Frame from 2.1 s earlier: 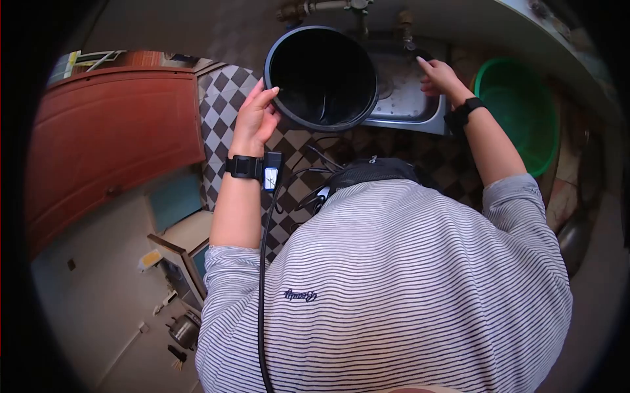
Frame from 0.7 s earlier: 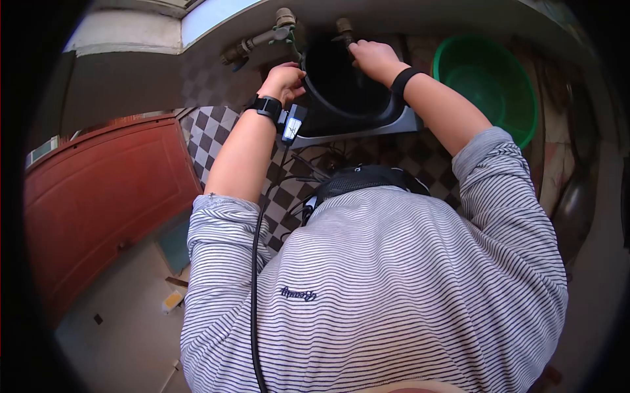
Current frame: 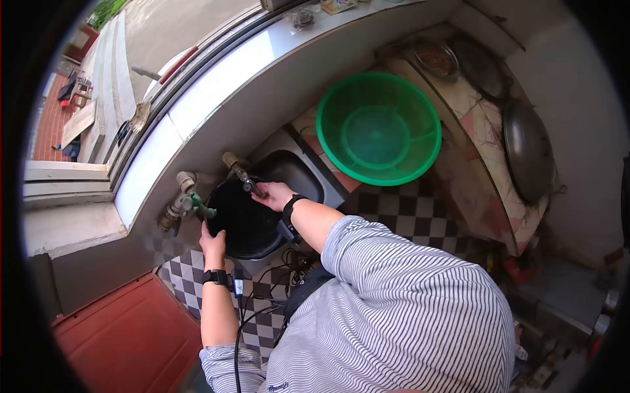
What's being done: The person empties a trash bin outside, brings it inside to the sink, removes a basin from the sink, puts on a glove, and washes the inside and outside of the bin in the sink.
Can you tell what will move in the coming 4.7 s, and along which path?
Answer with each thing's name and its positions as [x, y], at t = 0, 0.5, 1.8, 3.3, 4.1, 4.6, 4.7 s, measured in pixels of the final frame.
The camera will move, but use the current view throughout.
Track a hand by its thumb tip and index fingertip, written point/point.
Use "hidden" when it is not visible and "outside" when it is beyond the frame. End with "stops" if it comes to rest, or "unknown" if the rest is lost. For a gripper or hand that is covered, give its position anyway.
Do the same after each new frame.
black plastic trash bin: [241, 220] [228, 216] [235, 224] [261, 222] [254, 216] [259, 215] [255, 212]
left hand: [221, 228]/[203, 218] [265, 195]/[256, 184] [226, 250]/[202, 249] [243, 239]/[230, 227] [236, 227]/[224, 219] stops
right hand: [261, 181]/[256, 180] [264, 182]/[256, 189] [267, 184]/[273, 175] [267, 195]/[261, 194] [271, 221]/[265, 212] [266, 180]/[260, 187] [268, 185]/[267, 188]

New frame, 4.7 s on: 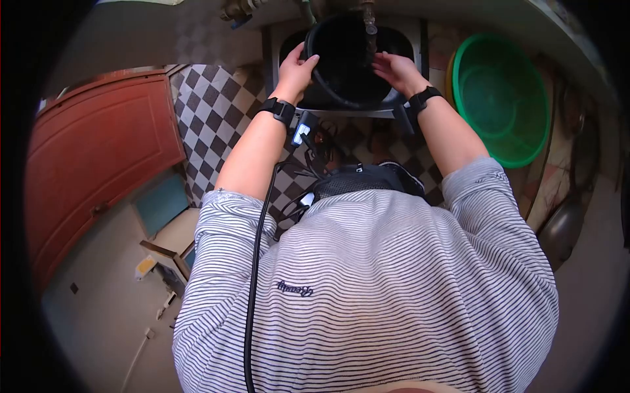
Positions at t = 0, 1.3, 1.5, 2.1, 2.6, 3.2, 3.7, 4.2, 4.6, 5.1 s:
white rubber glove: hidden [143, 276] [143, 276] [143, 276] [143, 276] [141, 278] [133, 295] [133, 292] [172, 304] [207, 302]
left hand: [320, 55]/[309, 42] [272, 261]/[277, 261] [314, 281]/[313, 280] [244, 290]/[247, 290] [163, 300]/[164, 298] [142, 280]/[144, 278] [129, 300]/[129, 298] [128, 296]/[126, 290] [170, 305]/[168, 295] [206, 304]/[204, 295]
right hand: [384, 49]/[376, 51] [367, 33]/[380, 25] [320, 52]/[347, 57] [166, 158]/[165, 154] [154, 199]/[156, 195] [197, 269]/[201, 267] [164, 259]/[165, 255] [138, 298]/[136, 291] [170, 307]/[170, 301] [213, 305]/[213, 303]

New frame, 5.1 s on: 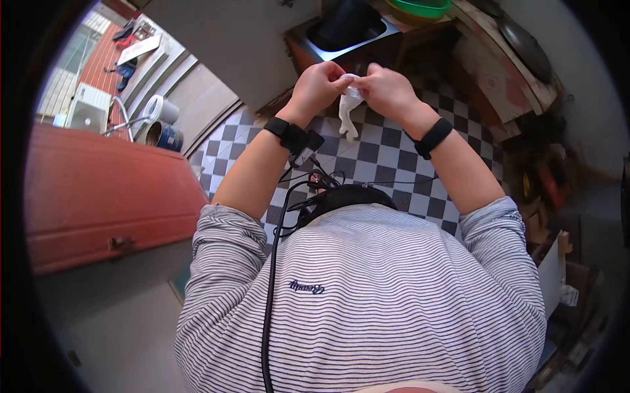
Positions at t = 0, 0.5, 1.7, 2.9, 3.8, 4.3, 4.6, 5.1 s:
white rubber glove: [348, 106] [345, 38] outside outside outside outside outside outside
left hand: [351, 78]/[342, 77] [344, 50]/[338, 47] [421, 12]/[417, 9] outside outside outside outside outside
right hand: [360, 86]/[359, 85] [350, 40]/[346, 35] [410, 2]/outside [405, 7]/[401, 5] outside outside outside outside

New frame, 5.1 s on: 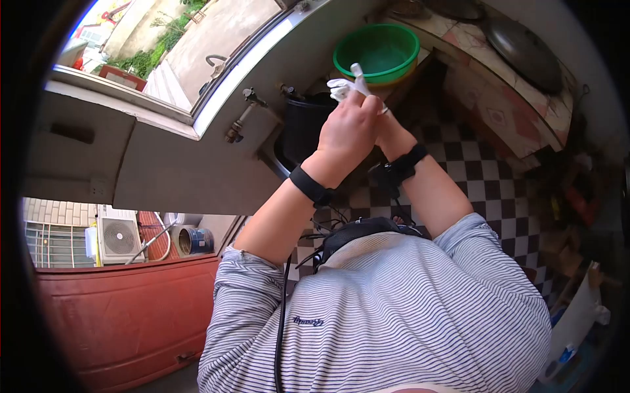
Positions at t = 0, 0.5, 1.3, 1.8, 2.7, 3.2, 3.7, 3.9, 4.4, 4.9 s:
white rubber glove: [352, 86] [373, 86] [369, 83] [373, 95] [375, 113] [370, 115] [380, 111] [380, 116] [339, 118] [336, 100]
left hand: [380, 113]/[370, 109] [379, 114]/[373, 111] [381, 124]/[372, 128] [375, 114]/[363, 104] [376, 137]/[370, 137] [376, 135]/[368, 132] [358, 127]/[356, 120] [367, 141]/[361, 144] [342, 133]/[333, 144] [278, 127]/[280, 136]
right hand: [352, 85]/[341, 87] [380, 52]/[345, 62] [381, 48]/[343, 55] [355, 104]/[357, 87] [367, 122]/[360, 105] [351, 120]/[346, 106] [358, 116]/[364, 99] [354, 113]/[367, 102] [325, 106]/[325, 121] [325, 104]/[322, 95]

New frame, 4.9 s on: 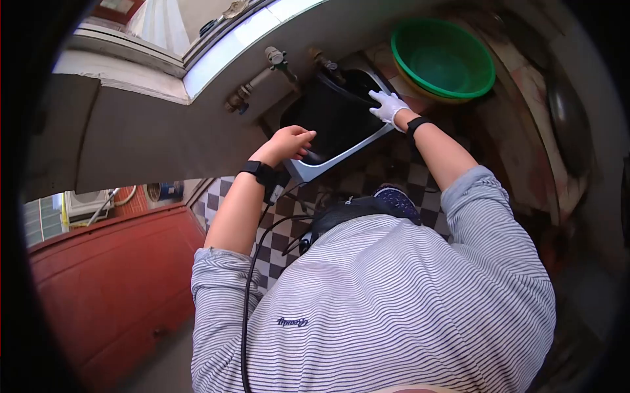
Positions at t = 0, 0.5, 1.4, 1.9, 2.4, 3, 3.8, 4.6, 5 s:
black plastic trash bin: [338, 113] [334, 123] [356, 119] [356, 117] [350, 120] [341, 121] stops
white rubber glove: [388, 106] [349, 148] [352, 109] [365, 117] [374, 128] [377, 120] [361, 83] [318, 122] [326, 106]
left hand: [315, 131]/[311, 137] [310, 123]/[288, 112] [338, 128]/[313, 116] [335, 128]/[311, 116] [325, 129]/[304, 117] [319, 126]/[306, 115] [327, 130]/[304, 114] [324, 136]/[310, 122] [332, 143]/[301, 129]
right hand: [374, 107]/[372, 91] [333, 151]/[327, 147] [343, 117]/[334, 110] [358, 132]/[349, 126] [359, 134]/[354, 127] [367, 127]/[356, 118] [351, 82]/[344, 64] [299, 130]/[290, 120] [302, 98]/[310, 74]

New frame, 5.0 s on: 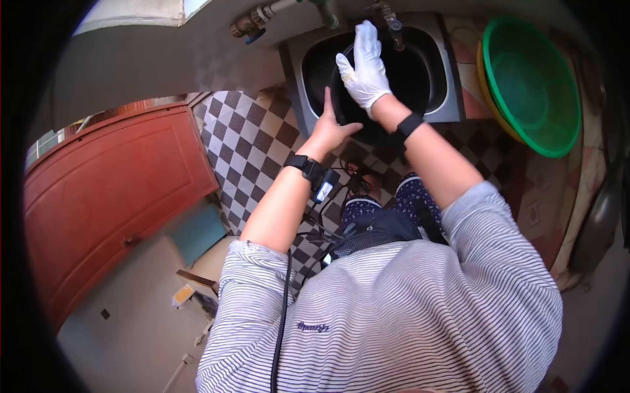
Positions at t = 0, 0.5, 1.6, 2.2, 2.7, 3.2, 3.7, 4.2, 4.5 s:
black plastic trash bin: [384, 88] [387, 89] [381, 91] [390, 92] [388, 91] [385, 93] [354, 70] [325, 98] [310, 122]
white rubber glove: [365, 74] [369, 138] [390, 98] [373, 123] [389, 143] [400, 148] [415, 101] [391, 113] [383, 130]
left hand: [354, 121]/[322, 85] [354, 97]/[336, 83] [349, 115]/[329, 88] [358, 123]/[331, 94] [355, 119]/[330, 91] [348, 117]/[328, 88] [314, 38]/[308, 34] [297, 37]/[283, 25] [286, 52]/[274, 40]
right hand: [335, 51]/[360, 22] [346, 131]/[351, 106] [375, 114]/[376, 96] [363, 129]/[360, 120] [372, 138]/[365, 137] [383, 156]/[375, 131] [391, 101]/[386, 97] [361, 103]/[364, 94] [356, 115]/[359, 109]

